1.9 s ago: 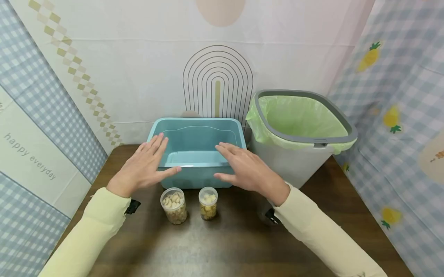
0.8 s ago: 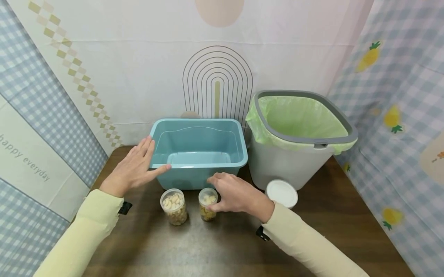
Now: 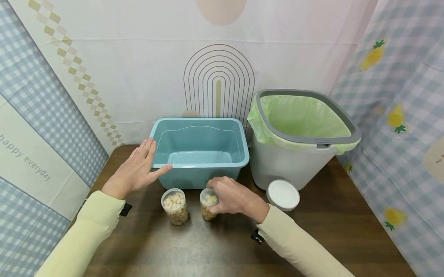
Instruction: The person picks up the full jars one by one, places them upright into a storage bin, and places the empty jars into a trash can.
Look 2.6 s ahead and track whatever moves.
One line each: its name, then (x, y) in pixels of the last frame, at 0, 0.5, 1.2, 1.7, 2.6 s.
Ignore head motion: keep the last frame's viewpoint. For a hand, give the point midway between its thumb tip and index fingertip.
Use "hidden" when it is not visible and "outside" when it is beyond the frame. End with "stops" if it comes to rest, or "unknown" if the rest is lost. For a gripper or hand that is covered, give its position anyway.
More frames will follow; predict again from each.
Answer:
small clear jar of yellow snacks: (209, 205) (209, 204) (211, 184) (209, 160) (213, 135)
right hand: (210, 201) (211, 201) (211, 177) (210, 154) (214, 128)

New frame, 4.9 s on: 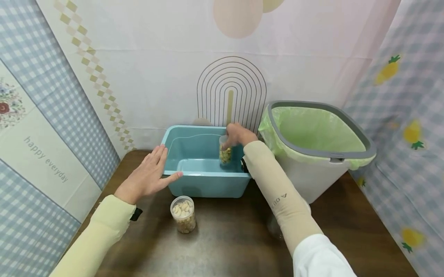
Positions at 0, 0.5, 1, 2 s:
right hand: (227, 143) (226, 149) (227, 149) (220, 133)

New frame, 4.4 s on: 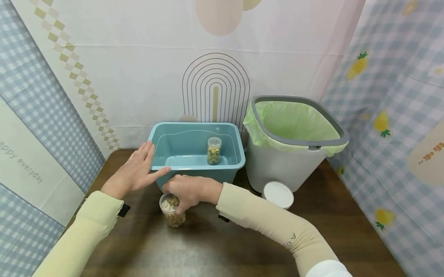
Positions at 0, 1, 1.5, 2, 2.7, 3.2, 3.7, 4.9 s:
clear jar of pale nuts: (173, 210) (177, 212) (185, 209) (192, 193) (198, 167) (198, 151) (193, 140) (196, 136)
right hand: (173, 205) (175, 206) (184, 201) (192, 186) (198, 159) (198, 142) (191, 131) (195, 129)

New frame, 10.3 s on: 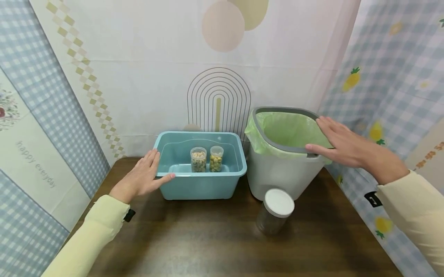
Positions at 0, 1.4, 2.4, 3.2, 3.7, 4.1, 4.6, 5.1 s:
empty clear jar with white lid: (275, 212) (275, 212) (275, 212) (275, 212) (275, 210) (274, 210) (269, 211) (259, 211)

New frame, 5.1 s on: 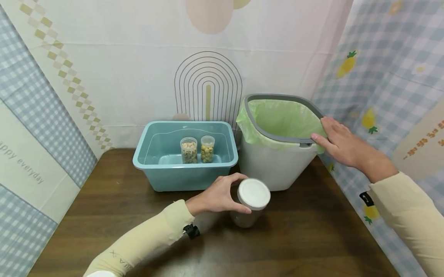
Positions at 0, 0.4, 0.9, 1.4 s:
empty clear jar with white lid: (250, 203) (246, 200) (247, 186) (248, 160)
left hand: (252, 195) (249, 192) (247, 176) (247, 150)

